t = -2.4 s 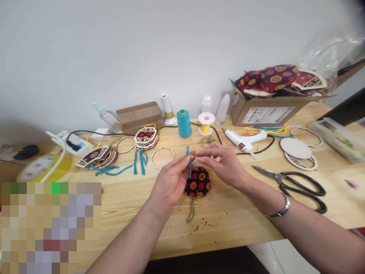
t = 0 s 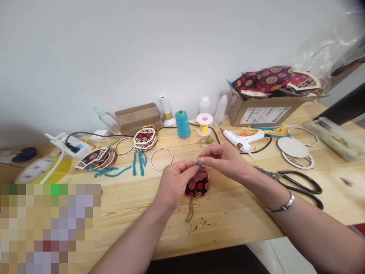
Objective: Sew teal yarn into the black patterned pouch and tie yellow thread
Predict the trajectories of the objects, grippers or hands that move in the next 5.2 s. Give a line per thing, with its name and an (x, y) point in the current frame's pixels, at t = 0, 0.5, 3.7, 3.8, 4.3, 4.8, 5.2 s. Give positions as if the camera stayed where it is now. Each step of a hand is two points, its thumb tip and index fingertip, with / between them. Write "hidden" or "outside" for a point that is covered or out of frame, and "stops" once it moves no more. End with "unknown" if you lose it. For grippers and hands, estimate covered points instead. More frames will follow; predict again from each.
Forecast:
short teal yarn piece: (198, 163) (200, 163) (184, 158) (185, 158) (191, 161) stops
small olive green yarn ball: (209, 139) (209, 139) (209, 139) (209, 139) (209, 139) (224, 124) (240, 107)
left hand: (203, 166)/(203, 164) (202, 166)/(204, 165) (186, 158)/(189, 161) (186, 158)/(190, 162) (192, 163)/(194, 173) stops
right hand: (199, 159)/(198, 163) (200, 157)/(203, 162) (197, 221)/(197, 224) (199, 184)/(202, 192) (196, 154)/(196, 162) (213, 140)/(207, 139) (238, 109)/(238, 104)

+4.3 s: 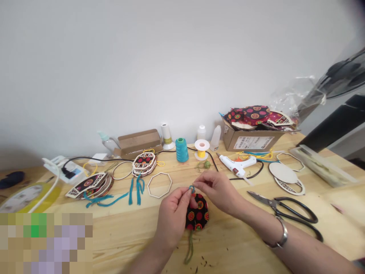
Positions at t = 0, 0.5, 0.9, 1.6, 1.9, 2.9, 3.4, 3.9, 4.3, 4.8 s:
small olive green yarn ball: (207, 164) (221, 151) (233, 138) (218, 152) (204, 173) stops
yellow thread: hidden hidden hidden hidden hidden (208, 154) (210, 156) (209, 155) (211, 155) (216, 149)
left hand: (192, 190)/(195, 202) (190, 189)/(194, 201) (190, 189)/(194, 200) (189, 188)/(193, 197) stops
right hand: (197, 181)/(197, 189) (212, 165)/(206, 164) (231, 139)/(231, 135) (215, 154)/(213, 151) (207, 175)/(199, 173) (212, 158)/(212, 159) (214, 159)/(214, 162) (212, 159)/(212, 160) (217, 158)/(216, 160) (222, 145)/(221, 150)

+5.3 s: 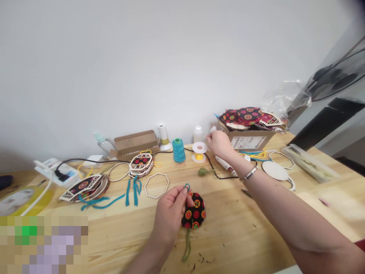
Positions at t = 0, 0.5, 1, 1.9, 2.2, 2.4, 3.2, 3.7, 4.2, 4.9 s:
short teal yarn piece: (187, 186) (187, 187) (189, 190) (179, 184) (182, 184) (183, 185) (183, 184) (181, 183) (182, 184) (189, 181)
yellow thread: (205, 143) (216, 159) (196, 193) (189, 171) (188, 194) (188, 192) (189, 193) (187, 191) (191, 182) (199, 167)
left hand: (188, 188)/(191, 195) (188, 188)/(191, 197) (192, 189)/(194, 197) (184, 185)/(186, 186) (186, 185)/(187, 187) (187, 186)/(189, 188) (188, 186)/(188, 187) (187, 185)/(185, 184) (187, 186)/(186, 186) (194, 182)/(194, 184)
right hand: (207, 138)/(206, 142) (222, 159)/(223, 166) (203, 196)/(200, 200) (210, 170)/(200, 166) (197, 184)/(190, 165) (189, 209)/(184, 172) (196, 189)/(188, 188) (189, 202)/(188, 192) (200, 181)/(195, 171) (211, 150)/(207, 148)

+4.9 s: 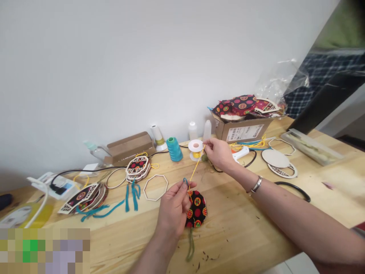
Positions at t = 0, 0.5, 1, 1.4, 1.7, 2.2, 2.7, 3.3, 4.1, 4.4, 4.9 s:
short teal yarn piece: (185, 181) (186, 166) (175, 172) (182, 185) (181, 185) (177, 185) (177, 185) (183, 187) stops
yellow thread: (196, 165) (192, 156) (180, 159) (190, 177) (185, 191) (187, 187) (185, 189) (189, 187) (190, 188) (192, 183) (188, 188)
left hand: (190, 182)/(192, 184) (193, 166)/(192, 169) (182, 174)/(181, 174) (188, 185)/(189, 188) (186, 186)/(188, 186) (182, 186)/(183, 185) (183, 187)/(183, 187) (184, 189)/(186, 185) (185, 188)/(188, 187) (186, 189)/(190, 185) (186, 189)/(189, 190)
right hand: (207, 146)/(203, 144) (198, 137)/(196, 139) (188, 146)/(185, 150) (218, 159)/(209, 160) (183, 202)/(182, 183) (186, 199)/(183, 199) (188, 193)/(187, 196) (193, 186)/(191, 187) (195, 184)/(195, 190) (195, 180)/(198, 188) (189, 189)/(190, 194)

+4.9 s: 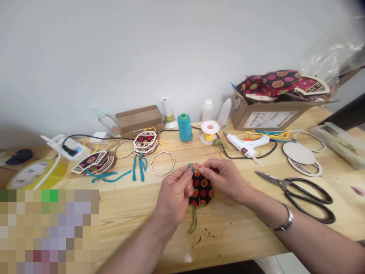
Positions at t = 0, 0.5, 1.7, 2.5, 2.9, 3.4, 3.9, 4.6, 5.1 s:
short teal yarn piece: (191, 167) (189, 166) (191, 166) (186, 164) (184, 163) (186, 163) (186, 164) (186, 164) (190, 167)
yellow thread: (197, 167) (196, 170) (198, 165) (219, 172) (219, 173) (220, 174) (215, 174) (219, 164) (220, 161)
black-handled scissors: (292, 190) (292, 190) (292, 190) (292, 190) (292, 189) (303, 196) (257, 190) (235, 178) (228, 181)
left hand: (196, 169)/(198, 170) (194, 168)/(196, 166) (195, 169)/(199, 170) (190, 167)/(192, 163) (191, 167)/(191, 162) (191, 167)/(192, 162) (191, 166)/(194, 163) stops
right hand: (198, 169)/(197, 174) (198, 167)/(206, 181) (198, 169)/(200, 180) (237, 168)/(230, 160) (308, 200)/(303, 197) (294, 200)/(312, 208) (255, 197)/(260, 196) (236, 186)/(235, 175) (224, 189)/(232, 177)

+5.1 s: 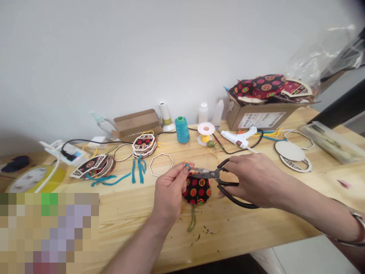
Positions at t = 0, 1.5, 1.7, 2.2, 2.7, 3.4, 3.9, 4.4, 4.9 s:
short teal yarn piece: (187, 167) (190, 167) (190, 167) (187, 165) (189, 167) (196, 172) (196, 171) (197, 172) (194, 170)
yellow thread: (216, 160) (216, 161) (216, 161) (215, 172) (214, 174) (207, 175) (208, 175) (208, 174) (197, 166)
black-handled scissors: (223, 178) (223, 178) (224, 178) (234, 187) (249, 182) (274, 174) stops
left hand: (190, 168)/(193, 163) (191, 169)/(194, 165) (191, 169)/(194, 164) (188, 167)/(191, 163) (193, 168)/(196, 166) (198, 174)/(203, 175) (198, 173)/(203, 173) (198, 173)/(203, 172) (196, 171)/(200, 174)
right hand: (221, 186)/(228, 175) (223, 182)/(233, 179) (224, 182)/(234, 180) (237, 191)/(241, 186) unknown

